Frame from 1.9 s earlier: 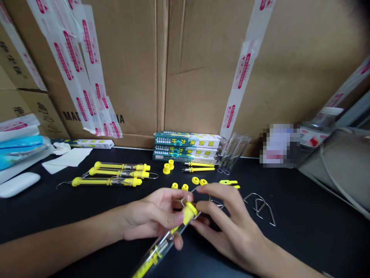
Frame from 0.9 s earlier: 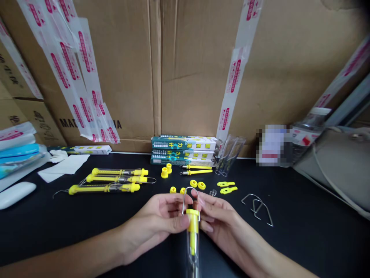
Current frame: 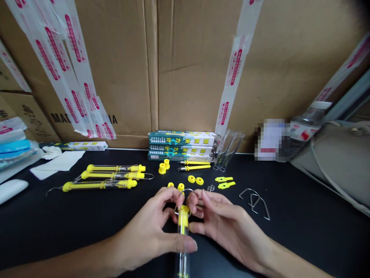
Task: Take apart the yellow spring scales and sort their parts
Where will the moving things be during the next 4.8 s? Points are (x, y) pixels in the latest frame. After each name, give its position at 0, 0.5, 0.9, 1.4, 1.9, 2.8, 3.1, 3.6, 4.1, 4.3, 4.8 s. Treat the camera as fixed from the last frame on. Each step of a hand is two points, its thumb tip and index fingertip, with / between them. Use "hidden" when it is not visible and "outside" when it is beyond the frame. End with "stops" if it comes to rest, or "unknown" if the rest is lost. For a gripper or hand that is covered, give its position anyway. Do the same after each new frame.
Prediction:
clear spring scale tube: (183, 251) (156, 251) (175, 254) (191, 260) (189, 262) (187, 263) (191, 265) (195, 266) (196, 265) (196, 265) (202, 258)
U-shaped wire handle: (186, 193) (187, 191) (185, 198) (184, 200) (184, 201) (183, 204) (183, 206) (184, 207) (187, 204) (186, 200) (188, 189)
yellow top cap: (184, 214) (179, 209) (180, 223) (186, 229) (185, 231) (182, 230) (184, 233) (186, 235) (188, 234) (188, 234) (195, 232)
left hand: (202, 248)/(181, 213) (195, 214)/(185, 204) (189, 199)/(185, 203) (191, 202)/(169, 200) (194, 203)/(172, 194) (187, 197)/(171, 203) (188, 202)/(189, 212) (189, 202)/(192, 211) (191, 201)/(192, 208) (193, 200)/(192, 203) (190, 197)/(185, 184)
right hand: (200, 194)/(197, 210) (192, 199)/(187, 212) (186, 201)/(181, 215) (188, 202)/(183, 207) (187, 200)/(189, 212) (183, 212)/(188, 237) (184, 212)/(197, 241) (186, 212)/(204, 241) (188, 208)/(207, 237) (189, 203)/(206, 233) (193, 191)/(196, 214)

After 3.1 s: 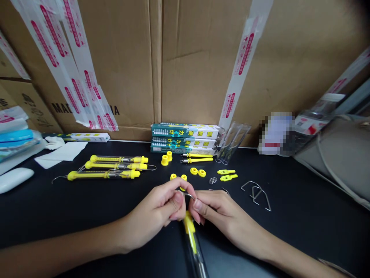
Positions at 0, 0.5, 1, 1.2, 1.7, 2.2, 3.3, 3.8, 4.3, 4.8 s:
clear spring scale tube: (195, 249) (199, 249) (200, 249) (200, 248) (206, 243) (211, 252) (202, 212) (197, 213) (197, 210) (204, 205)
U-shaped wire handle: (187, 195) (188, 196) (191, 193) (190, 189) (192, 179) hidden (247, 185) stops
yellow top cap: (188, 220) (190, 222) (192, 220) (192, 220) (199, 219) (204, 228) (169, 192) (164, 195) (157, 191) (154, 188)
yellow plunger rod with spring: hidden hidden hidden hidden hidden hidden (220, 226) (214, 224) (215, 219) (222, 213)
left hand: (193, 190)/(192, 200) (193, 191)/(195, 200) (196, 190)/(196, 197) (197, 190)/(196, 192) (195, 186)/(189, 174) (216, 277)/(238, 263) (172, 196)/(178, 180) (164, 185)/(164, 192) (157, 177)/(159, 187) (155, 175)/(162, 189)
right hand: (188, 201)/(200, 228) (190, 201)/(207, 228) (192, 196)/(210, 224) (193, 192)/(208, 221) (198, 181)/(199, 203) unknown

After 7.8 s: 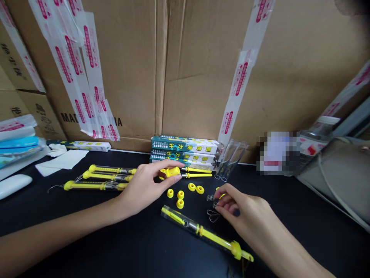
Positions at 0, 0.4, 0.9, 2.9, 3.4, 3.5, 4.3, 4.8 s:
clear spring scale tube: (198, 229) (198, 229) (198, 229) (167, 231) (162, 235) (163, 236) (190, 184) (183, 202)
yellow plunger rod with spring: (216, 239) (216, 239) (216, 239) (185, 237) (181, 243) (181, 243) (197, 208) (180, 229)
metal wire hook: (243, 266) (243, 266) (243, 266) hidden hidden hidden (194, 258) (175, 264)
left hand: (179, 178)/(183, 170) (175, 176)/(178, 170) (171, 176)/(174, 175) (158, 222)/(142, 222) (145, 204)/(130, 233) (145, 204)/(129, 234) (174, 245)/(178, 212) (192, 273)/(189, 250)
right hand: (221, 205)/(214, 201) (216, 202)/(205, 188) (213, 203)/(204, 190) (189, 239)/(195, 255) unknown

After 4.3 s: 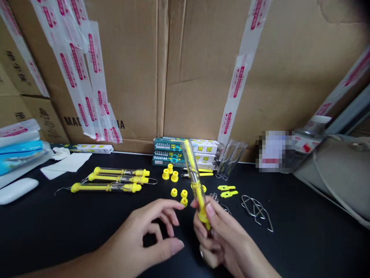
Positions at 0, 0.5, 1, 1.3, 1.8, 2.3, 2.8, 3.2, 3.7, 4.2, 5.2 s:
clear spring scale tube: (195, 181) (190, 198) (245, 221) (267, 201) (294, 161) (251, 160) (244, 162) stops
yellow plunger rod with spring: (201, 205) (186, 226) (170, 233) (174, 226) (171, 214) (168, 212) (166, 219) (166, 220) (165, 234) (164, 228) (159, 211)
metal wire hook: (201, 252) (184, 258) (167, 265) (162, 270) (153, 267) (154, 267) (150, 265) (149, 267) (148, 276) (148, 272) (164, 254)
left hand: (182, 239)/(184, 209) (200, 265)/(196, 245) (188, 240)/(184, 252) (182, 225)/(181, 250) (174, 212)/(178, 226) (171, 213)/(178, 221) (167, 236)/(175, 229) (175, 215)/(167, 240) (184, 226)/(180, 247) (181, 218)/(182, 227) (167, 194)/(167, 199)
right hand: (205, 203)/(193, 213) (187, 242)/(171, 226) (200, 227)/(193, 219) (230, 209)/(227, 193) (251, 165)/(259, 159) (239, 175)/(244, 170) (232, 174)/(240, 169) (241, 165)/(261, 162) (191, 231)/(190, 242) (197, 228)/(190, 218) (155, 267)/(170, 247)

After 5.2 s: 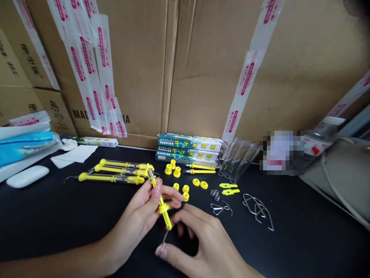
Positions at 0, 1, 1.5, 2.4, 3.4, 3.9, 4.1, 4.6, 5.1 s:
yellow plunger rod with spring: (161, 202) (170, 191) (169, 216) (176, 218) (179, 220) (168, 222) (176, 220) (178, 223) (175, 226)
metal wire hook: (164, 242) (191, 212) (187, 213) (182, 216) (183, 227) (185, 219) (183, 221) (179, 227) (175, 233)
left hand: (169, 185)/(169, 191) (170, 185)/(163, 191) (185, 212)/(185, 201) (187, 254)/(177, 237) (187, 249)/(173, 226) (160, 222)/(172, 219) (156, 224)/(169, 222) (152, 229)/(165, 227) (160, 224)/(167, 234)
right hand: (156, 252)/(170, 237) (187, 203)/(186, 215) (187, 208)/(181, 201) (179, 232)/(178, 202) (180, 214)/(174, 208) (184, 213)/(182, 221) (189, 211)/(184, 221) (189, 213)/(183, 223) (194, 220)/(179, 229)

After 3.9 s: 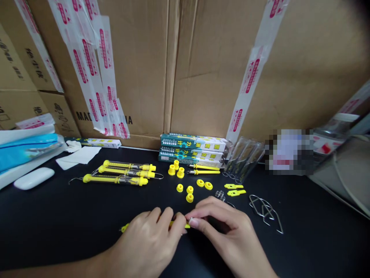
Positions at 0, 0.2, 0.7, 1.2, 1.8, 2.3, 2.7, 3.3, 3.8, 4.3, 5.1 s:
yellow plunger rod with spring: (172, 224) (181, 222) (182, 225) (180, 228) (181, 218) (181, 219) (181, 217) (183, 223) (182, 232) (182, 244) (179, 228)
metal wire hook: (190, 222) (189, 224) (185, 230) (180, 236) (182, 225) (180, 226) (179, 224) (188, 224) (185, 240) (189, 237) hidden
left hand: (164, 224)/(176, 221) (161, 226)/(173, 224) (157, 230)/(169, 228) (164, 225)/(172, 236) (158, 217)/(172, 217) (157, 220)/(167, 225) (153, 224)/(168, 223) (185, 261)/(170, 228) (187, 244)/(165, 235) (190, 255)/(163, 245) (180, 231)/(169, 230)
right hand: (189, 215)/(187, 223) (195, 213)/(189, 224) (195, 215)/(189, 225) (199, 222)/(185, 231) (193, 212)/(187, 224) (192, 211)/(188, 222) (192, 208)/(190, 217) (190, 208)/(189, 217) (183, 219)/(185, 225) (181, 223)/(188, 229) (189, 232)/(186, 233)

